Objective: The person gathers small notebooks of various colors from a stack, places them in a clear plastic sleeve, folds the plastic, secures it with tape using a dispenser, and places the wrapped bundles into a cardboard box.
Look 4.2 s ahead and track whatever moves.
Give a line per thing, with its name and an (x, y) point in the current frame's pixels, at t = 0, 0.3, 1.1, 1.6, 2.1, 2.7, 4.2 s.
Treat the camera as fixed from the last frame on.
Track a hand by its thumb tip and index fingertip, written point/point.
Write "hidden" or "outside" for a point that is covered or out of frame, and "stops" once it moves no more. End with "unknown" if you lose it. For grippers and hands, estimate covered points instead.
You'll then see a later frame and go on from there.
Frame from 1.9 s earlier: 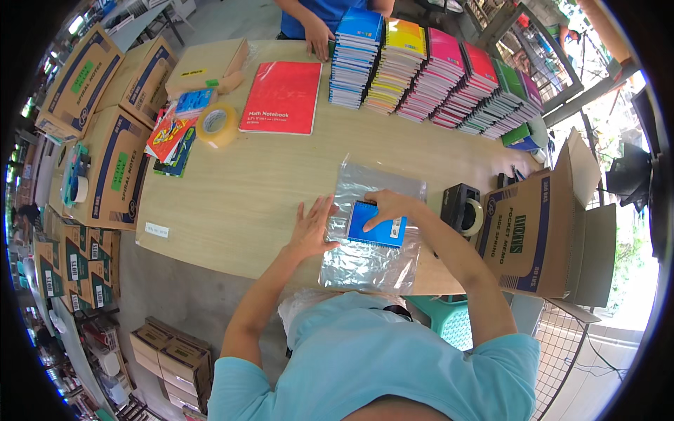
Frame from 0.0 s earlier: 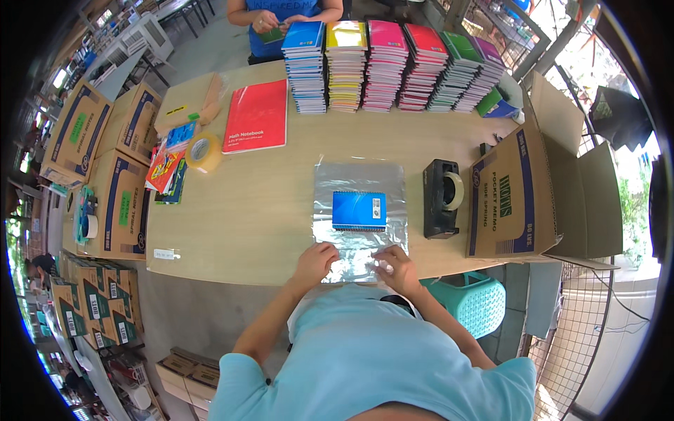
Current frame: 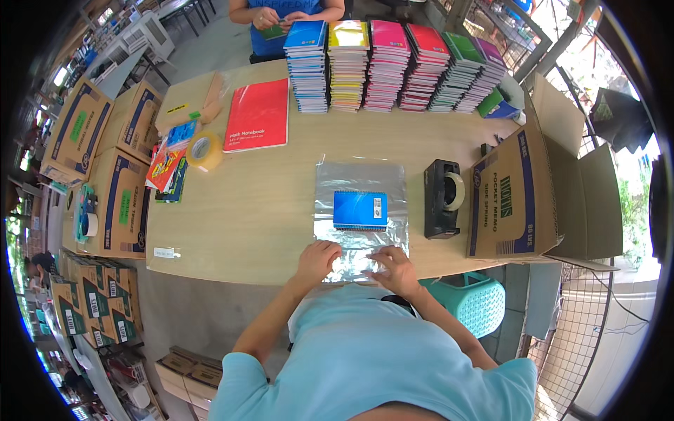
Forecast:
clear plastic wrapping sheet: (361, 218) (361, 212) (363, 203) (361, 204) (360, 201) (358, 209) (364, 217)
left hand: (336, 259)/(338, 251) (337, 245)/(338, 237) (374, 249)/(374, 219) (371, 255)/(373, 225) (372, 251)/(373, 221) (371, 247)/(371, 224) (352, 254)/(362, 237)
right hand: (374, 269)/(375, 250) (392, 246)/(389, 238) (365, 182)/(374, 187) (372, 180)/(370, 179) (366, 177)/(364, 175) (365, 216)/(357, 203) (361, 239)/(361, 224)

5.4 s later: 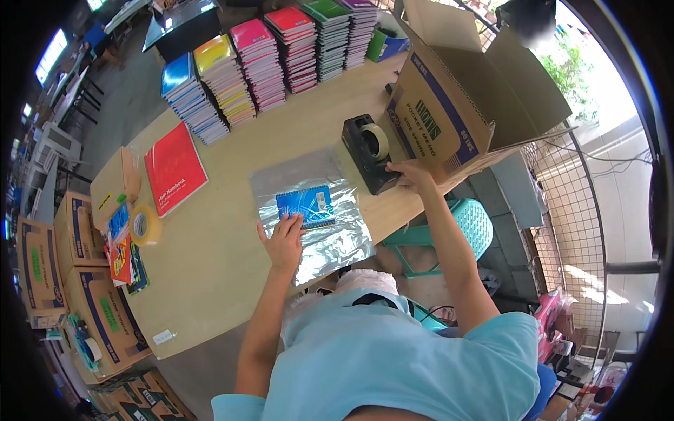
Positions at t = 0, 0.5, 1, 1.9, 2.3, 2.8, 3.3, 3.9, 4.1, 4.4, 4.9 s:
left hand: (304, 230)/(303, 217) (302, 230)/(302, 217) (306, 226)/(306, 212) (312, 200)/(310, 190) (326, 222)/(283, 213) (310, 241)/(295, 223) (316, 223)/(287, 197) (311, 231)/(299, 219) (314, 237)/(314, 217) (305, 253)/(315, 216) (305, 251)/(322, 216)
right hand: (393, 163)/(394, 167) (387, 199)/(384, 202) (316, 214)/(334, 207) (302, 198)/(297, 178) (315, 220)/(312, 181) (348, 208)/(333, 203) (324, 221)/(313, 186) (323, 166)/(319, 151) (341, 201)/(334, 200) (327, 202)/(318, 202) (314, 213)/(293, 190)

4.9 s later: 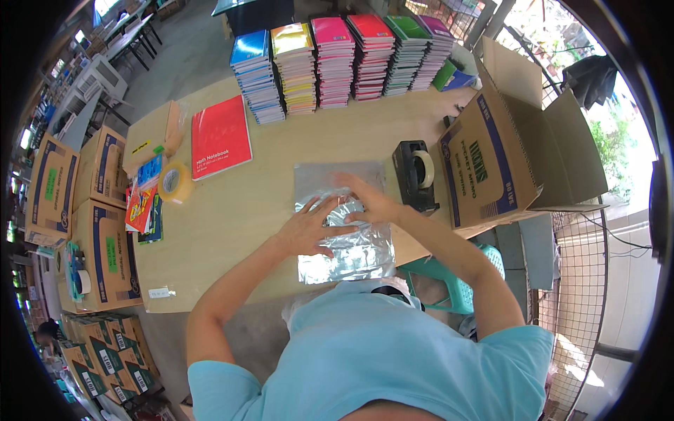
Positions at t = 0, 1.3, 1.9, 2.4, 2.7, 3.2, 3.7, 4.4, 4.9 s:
left hand: (329, 254)/(356, 227) (342, 250)/(336, 227) (340, 241)/(341, 222) (337, 246)/(339, 221) (338, 243)/(334, 227) (341, 225)/(334, 217) (339, 221)/(323, 193) (338, 220)/(339, 217) (336, 219)/(336, 218)
right hand: (348, 221)/(335, 194) (340, 222)/(334, 175) (338, 219)/(332, 175) (340, 220)/(332, 174) (340, 220)/(333, 174) (342, 218)/(334, 174) (346, 218)/(339, 192) (425, 194)/(426, 199) (390, 221)/(386, 227)

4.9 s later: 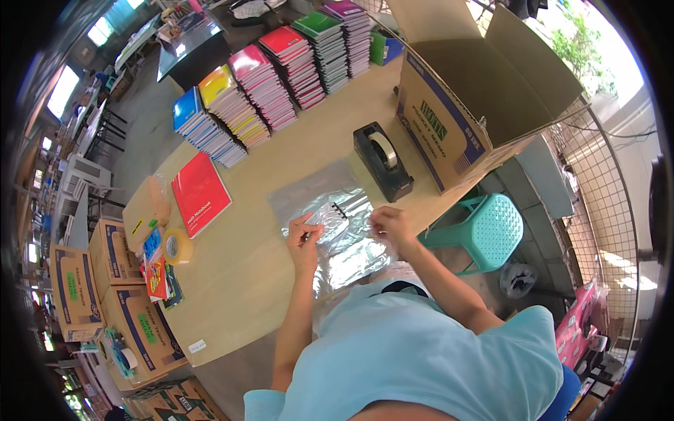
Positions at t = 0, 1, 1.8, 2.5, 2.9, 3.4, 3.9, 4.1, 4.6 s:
stack of small spiral notebooks with blue cover: (325, 221) (349, 237) (445, 361) outside (425, 410) (407, 397) (419, 414) (418, 418) outside
clear plastic wrapping sheet: (325, 221) (349, 237) (445, 361) outside (428, 407) (411, 395) (418, 413) (419, 417) outside
left hand: (319, 228)/(318, 228) (343, 230)/(340, 183) (417, 374)/(461, 327) outside outside/(422, 400) (399, 410)/(409, 392) outside/(412, 396) outside/(413, 400) outside
right hand: (372, 211)/(371, 217) (356, 266)/(366, 261) (431, 375)/(467, 354) outside/(467, 416) outside outside outside/(439, 408) outside/(436, 409) outside/(432, 415)

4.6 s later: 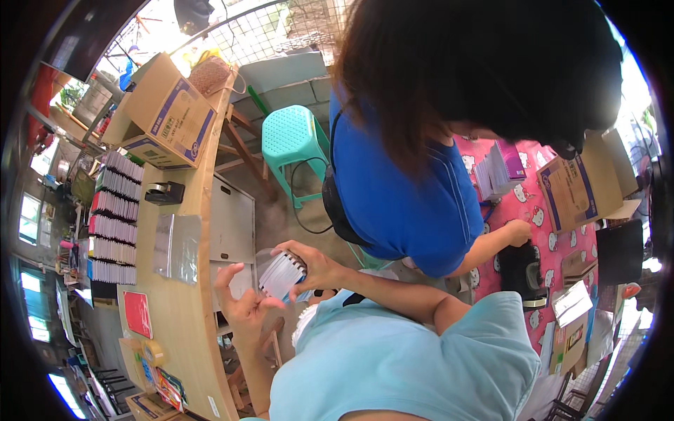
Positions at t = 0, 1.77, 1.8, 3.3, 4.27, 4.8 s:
stack of small spiral notebooks with blue cover: (281, 276) (163, 238) (165, 237) stops
clear plastic wrapping sheet: (278, 275) (163, 238) (165, 237) stops
left hand: (286, 307)/(258, 300) (179, 240)/(163, 250) (179, 240)/(163, 249) (177, 269)/(171, 235) (168, 238)/(167, 241) (172, 238)/(169, 242)
right hand: (290, 302)/(276, 252) (166, 243)/(156, 221) (170, 241)/(160, 228) (164, 235)/(160, 239) (168, 234)/(149, 214) (168, 233)/(155, 213)

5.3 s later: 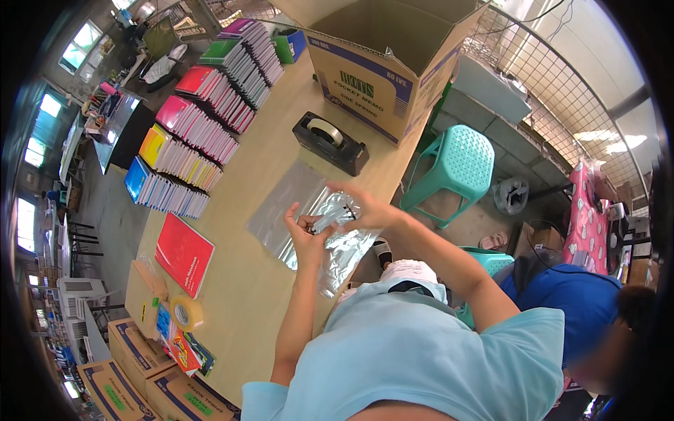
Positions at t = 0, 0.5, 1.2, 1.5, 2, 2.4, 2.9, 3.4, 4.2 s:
stack of small spiral notebooks with blue cover: (333, 218) (332, 225) (340, 225) (337, 223) (342, 226) (344, 227) (356, 223) (532, 106) (389, 67)
clear plastic wrapping sheet: (333, 218) (332, 225) (340, 225) (337, 223) (342, 226) (344, 227) (356, 223) (532, 106) (389, 67)
left hand: (332, 225)/(301, 208) (331, 230)/(323, 222) (338, 231)/(336, 232) (336, 227)/(334, 229) (341, 229)/(338, 230) (352, 243)/(343, 221) (355, 243)/(347, 217) (410, 215)/(361, 164) (453, 80)/(430, 47)
right hand: (338, 222)/(330, 182) (334, 222)/(326, 218) (348, 143)/(353, 145) (367, 160)/(365, 163) (350, 224)/(363, 232) (360, 226)/(369, 235) (372, 205)/(370, 219) (563, 118)/(535, 79) (387, 55)/(391, 53)

